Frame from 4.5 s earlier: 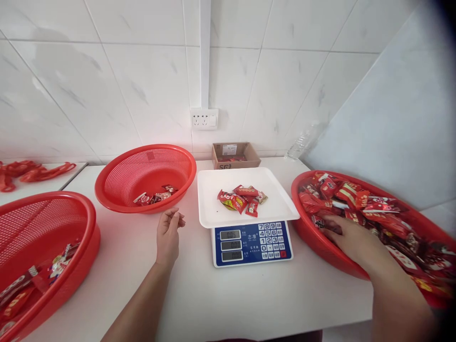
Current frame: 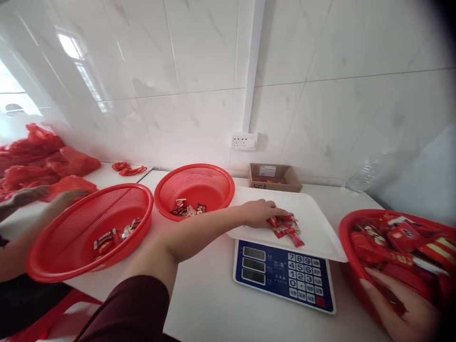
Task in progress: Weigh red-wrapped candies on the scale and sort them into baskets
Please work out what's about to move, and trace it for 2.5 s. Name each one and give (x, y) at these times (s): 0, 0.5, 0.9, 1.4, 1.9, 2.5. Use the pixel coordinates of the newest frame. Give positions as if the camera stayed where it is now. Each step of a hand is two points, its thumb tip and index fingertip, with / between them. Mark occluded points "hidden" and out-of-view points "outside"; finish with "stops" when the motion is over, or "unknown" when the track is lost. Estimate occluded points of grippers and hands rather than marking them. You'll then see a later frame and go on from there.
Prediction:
handful of red and yellow candies: (275, 221) (225, 183) (205, 195) stops
handful of small red candies: (292, 231) (292, 231) (278, 216) (281, 217) (280, 215) (248, 197)
left hand: (275, 229)/(289, 215) (230, 186)/(235, 178) (217, 183)/(213, 177) (241, 193)/(244, 190) (264, 197)/(263, 197) (243, 182)/(260, 182)

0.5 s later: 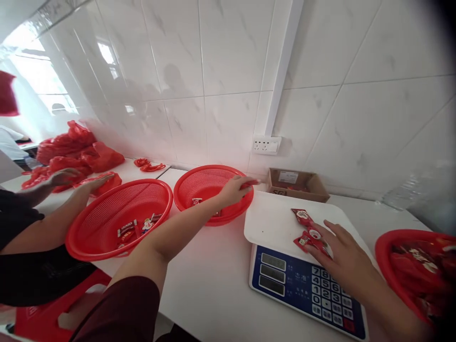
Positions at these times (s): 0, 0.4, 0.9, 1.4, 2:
handful of red and yellow candies: (247, 184) (224, 195) stops
handful of small red candies: (309, 234) (302, 224) (307, 225) (305, 223) (272, 201)
left hand: (252, 188)/(257, 181) (236, 184)/(232, 178) (264, 196)/(266, 194) (289, 203)/(287, 202) (267, 185)/(286, 186)
right hand: (307, 241)/(310, 222) (290, 233)/(293, 219) (306, 218)/(302, 218) (291, 213)/(298, 215) (269, 184)/(264, 181)

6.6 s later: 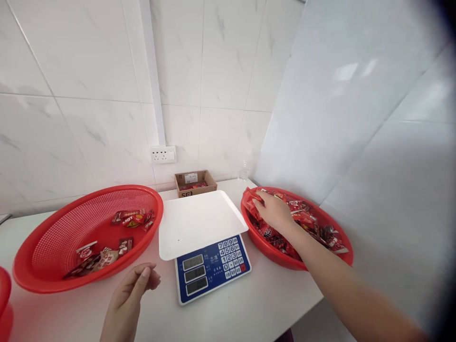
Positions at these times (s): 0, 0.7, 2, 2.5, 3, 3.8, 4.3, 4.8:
red and yellow candy packet: (252, 199) (198, 229) stops
handful of red candy packets: hidden hidden (215, 202) (209, 199) (209, 200) (218, 220) stops
left hand: (148, 270)/(153, 268) (155, 268)/(158, 266) (139, 280)/(146, 282) (144, 278)/(150, 281) (144, 279)/(150, 282) (140, 287)/(146, 288) (152, 303)/(157, 303) (149, 337)/(152, 332)
right hand: (253, 201)/(251, 199) (281, 247)/(269, 224) (213, 201)/(208, 198) (205, 186)/(204, 183) (205, 188)/(205, 183) (244, 215)/(242, 207) (274, 238)/(269, 229) (272, 239)/(269, 230)

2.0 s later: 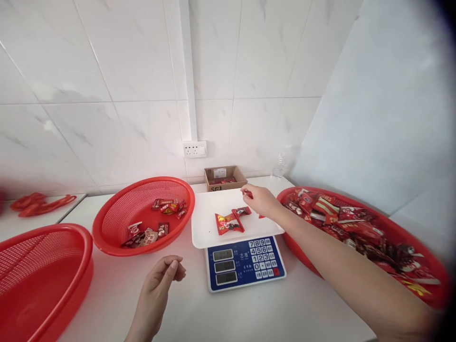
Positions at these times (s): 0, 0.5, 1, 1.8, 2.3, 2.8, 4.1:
handful of red candy packets: (247, 198) (240, 195) (240, 196) (249, 216) stops
left hand: (178, 260)/(182, 263) (181, 259)/(186, 263) (181, 260)/(186, 264) (178, 266)/(182, 269) (189, 283)/(192, 283) (187, 311)/(189, 307) (266, 225)/(267, 217)
right hand: (245, 197)/(240, 193) (237, 181)/(235, 178) (237, 182)/(237, 177) (282, 215)/(278, 206) (319, 246)/(311, 235) (316, 246)/(311, 236) (322, 245)/(317, 238)

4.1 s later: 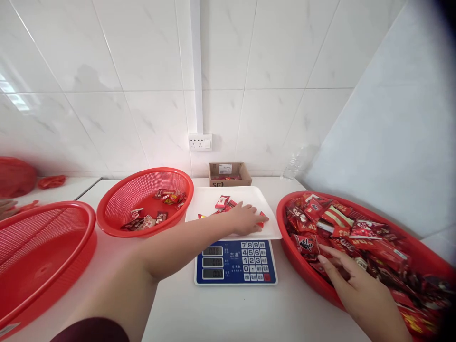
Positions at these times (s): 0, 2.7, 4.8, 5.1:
red plastic mesh basket: (41, 261) outside (125, 223) (125, 223)
handful of red candy packets: (249, 215) (240, 221) stops
left hand: (262, 227)/(266, 219) (77, 235)/(105, 215) (232, 235)/(232, 198) (232, 228)/(235, 207)

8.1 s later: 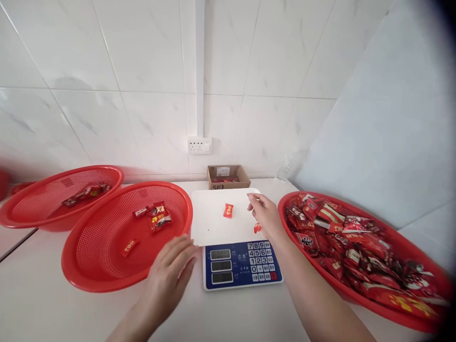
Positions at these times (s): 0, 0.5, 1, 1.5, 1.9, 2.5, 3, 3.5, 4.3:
orange-red candy with yellow lettering: (257, 227) (239, 221) stops
dark red candy with white label: hidden hidden (339, 223) (262, 207) (233, 207) stops
red wrapped candy: hidden hidden hidden hidden hidden (337, 216) (328, 195) (243, 206) (232, 202)
left hand: (191, 260)/(200, 249) (213, 291)/(222, 288) unknown
right hand: (248, 194)/(246, 196) (304, 224)/(301, 217) (334, 230)/(324, 225) (265, 199)/(262, 196) (260, 201)/(257, 198) (327, 221)/(330, 206) (322, 201)/(321, 193) (249, 211)/(244, 199) (239, 205)/(236, 197)

